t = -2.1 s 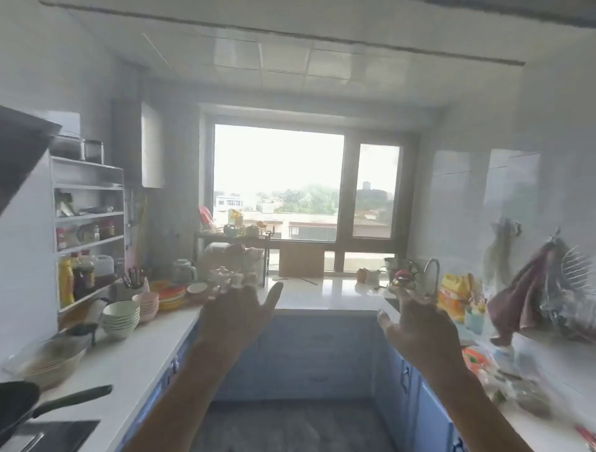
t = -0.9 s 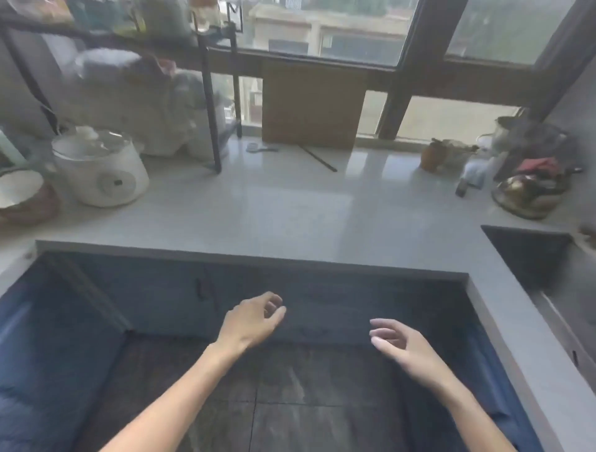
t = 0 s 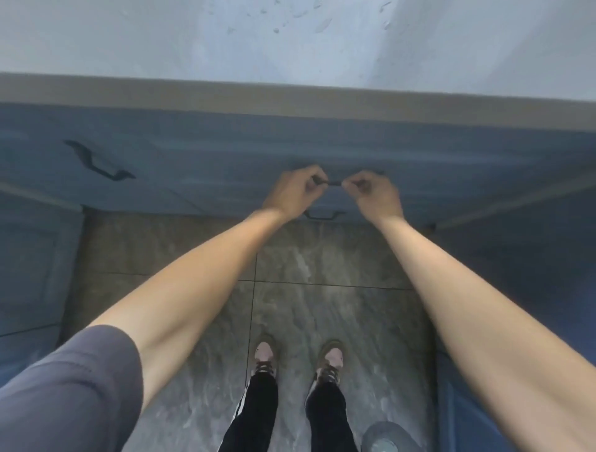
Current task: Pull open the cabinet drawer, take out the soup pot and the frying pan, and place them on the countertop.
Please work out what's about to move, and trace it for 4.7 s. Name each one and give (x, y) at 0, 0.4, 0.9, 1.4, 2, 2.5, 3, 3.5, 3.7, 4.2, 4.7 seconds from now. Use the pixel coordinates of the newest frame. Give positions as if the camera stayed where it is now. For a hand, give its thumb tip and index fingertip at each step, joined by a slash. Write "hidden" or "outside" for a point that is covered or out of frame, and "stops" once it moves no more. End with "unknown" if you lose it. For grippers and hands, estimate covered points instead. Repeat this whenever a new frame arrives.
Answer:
blue cabinet drawer with wire rack: (333, 172) (332, 214) (330, 315) (328, 377) (333, 401) (332, 387) stops
steel two-handled soup pot: hidden (227, 162) (227, 162) (227, 162) (227, 162) (227, 162) (227, 162) (238, 240) (231, 248) (185, 299) outside
left hand: (323, 188)/(323, 185) (321, 243)/(323, 240) (320, 338)/(322, 334) (318, 396)/(324, 398) outside/(315, 411) unknown
right hand: (343, 184)/(343, 186) (341, 242)/(343, 243) (338, 337)/(340, 334) (339, 394)/(344, 381) (334, 434)/(341, 399) unknown

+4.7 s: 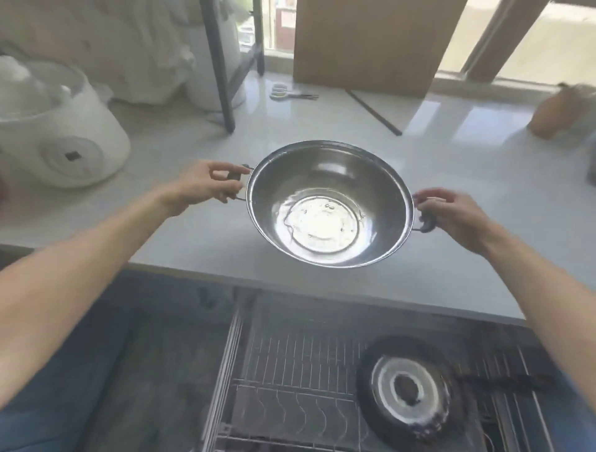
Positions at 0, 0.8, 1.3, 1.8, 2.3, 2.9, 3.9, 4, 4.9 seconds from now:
steel two-handled soup pot: (330, 204) (304, 199) stops
black frying pan: (410, 391) (410, 391) (411, 390) (413, 388) (520, 336) (511, 239) (491, 242) stops
left hand: (243, 189)/(252, 176) (331, 340)/(336, 325) (362, 421)/(362, 367) (369, 411)/(366, 355) (426, 333)/(432, 296) (449, 216)/(455, 212) outside/(406, 418) outside outside
right hand: (420, 212)/(413, 203) (496, 313)/(499, 309) (479, 405)/(472, 386) (493, 414)/(484, 389) outside outside outside outside outside

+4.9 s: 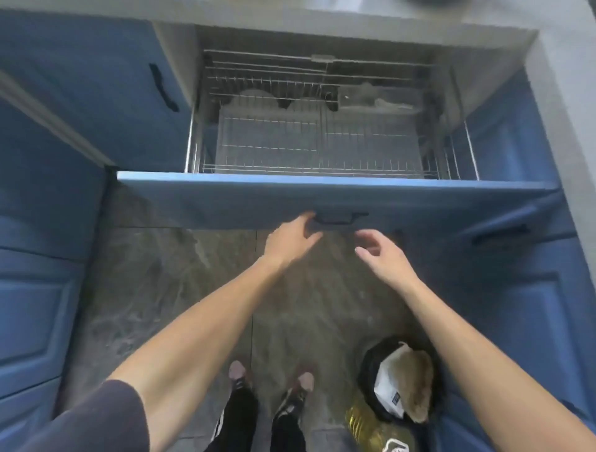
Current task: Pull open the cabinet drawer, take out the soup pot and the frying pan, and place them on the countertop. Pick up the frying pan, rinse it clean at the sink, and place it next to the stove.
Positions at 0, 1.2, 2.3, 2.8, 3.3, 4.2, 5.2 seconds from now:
blue cabinet drawer with wire rack: (337, 203) (335, 116) (348, 34) hidden hidden hidden hidden
black frying pan: outside outside outside outside outside outside (557, 104)
left hand: (322, 231)/(316, 212) (331, 140)/(330, 140) (342, 54)/(343, 56) outside outside outside outside
right hand: (356, 249)/(354, 235) (337, 143)/(337, 142) (355, 58)/(349, 64) outside outside outside (574, 135)/(585, 125)

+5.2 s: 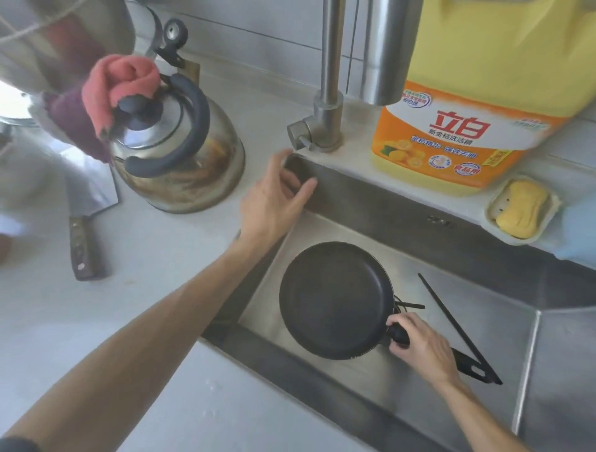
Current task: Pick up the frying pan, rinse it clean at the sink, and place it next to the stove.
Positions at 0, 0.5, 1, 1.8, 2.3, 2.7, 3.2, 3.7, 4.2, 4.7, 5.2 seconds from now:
black frying pan: (336, 300) (337, 300) (338, 305) (336, 277) (353, 282) (341, 283) (351, 287) (324, 301) (345, 278) (330, 304) (355, 263)
left hand: (314, 177)/(295, 151) (297, 141)/(299, 135) (282, 277)/(296, 259) (284, 250)/(304, 232) (286, 307)/(304, 298) (302, 258)/(314, 246) (285, 309)/(301, 298) (286, 263)/(284, 256) (281, 306)/(293, 291) (275, 266)/(284, 271) (275, 291)/(294, 280)
right hand: (394, 350)/(388, 328) (396, 349)/(391, 328) (416, 366)/(409, 340) (401, 353)/(394, 325) (447, 305)/(428, 287) (394, 348)/(387, 327) (445, 304)/(425, 291) (381, 354)/(377, 340) (441, 295)/(423, 289) (395, 345)/(383, 329) (445, 297)/(435, 290)

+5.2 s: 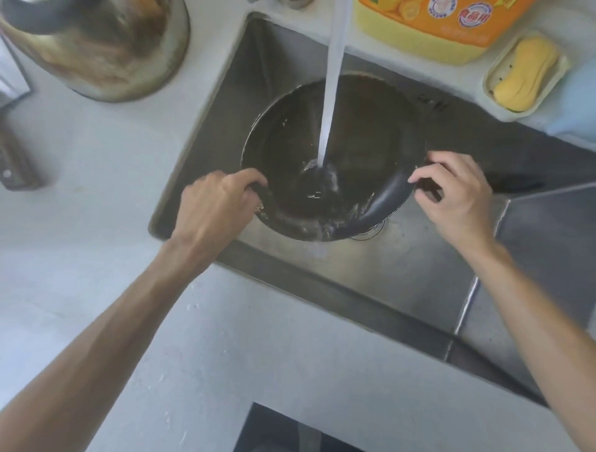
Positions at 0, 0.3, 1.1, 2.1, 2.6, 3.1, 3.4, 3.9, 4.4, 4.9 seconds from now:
black frying pan: (333, 157) (314, 201) (327, 173) (331, 173) (330, 162) (313, 162) (326, 175) (320, 159) (326, 174) (307, 178)
left hand: (246, 187)/(267, 176) (266, 159)/(277, 153) (245, 174)/(254, 157) (283, 174)/(278, 110) (281, 231)/(253, 147) (271, 203)/(268, 93) (276, 236)/(248, 149) (285, 213)/(259, 91) (262, 232)/(250, 156) (277, 176)/(261, 102)
right hand: (426, 185)/(416, 178) (363, 242)/(358, 224) (416, 187)/(418, 163) (389, 223)/(404, 197) (412, 179)/(417, 150) (371, 218)/(381, 202) (407, 178)/(402, 151) (377, 210)/(385, 193) (411, 192)/(408, 161) (367, 224)/(364, 205)

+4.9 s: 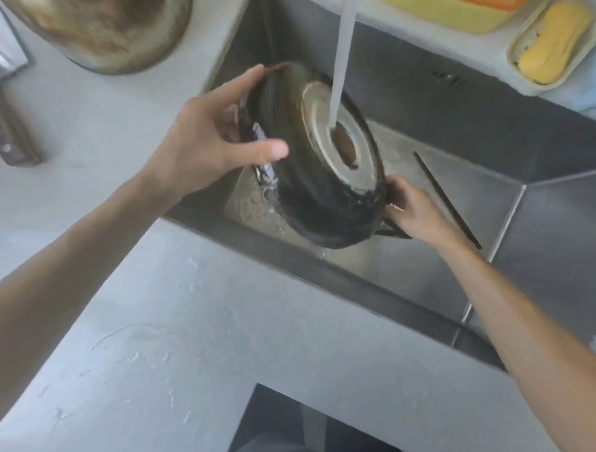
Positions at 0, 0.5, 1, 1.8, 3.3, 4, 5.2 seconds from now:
black frying pan: (315, 156) (338, 151) (333, 161) (318, 181) (319, 187) (319, 186) (409, 124)
left hand: (284, 148)/(267, 70) (272, 201)/(252, 122) (267, 179)/(260, 101) (262, 160)/(259, 152) outside outside (283, 163)/(294, 143)
right hand: (376, 208)/(373, 187) (433, 182)/(436, 151) (408, 189)/(402, 181) (385, 210)/(387, 184) (381, 206)/(383, 183) (380, 205)/(382, 183) (525, 181)/(551, 142)

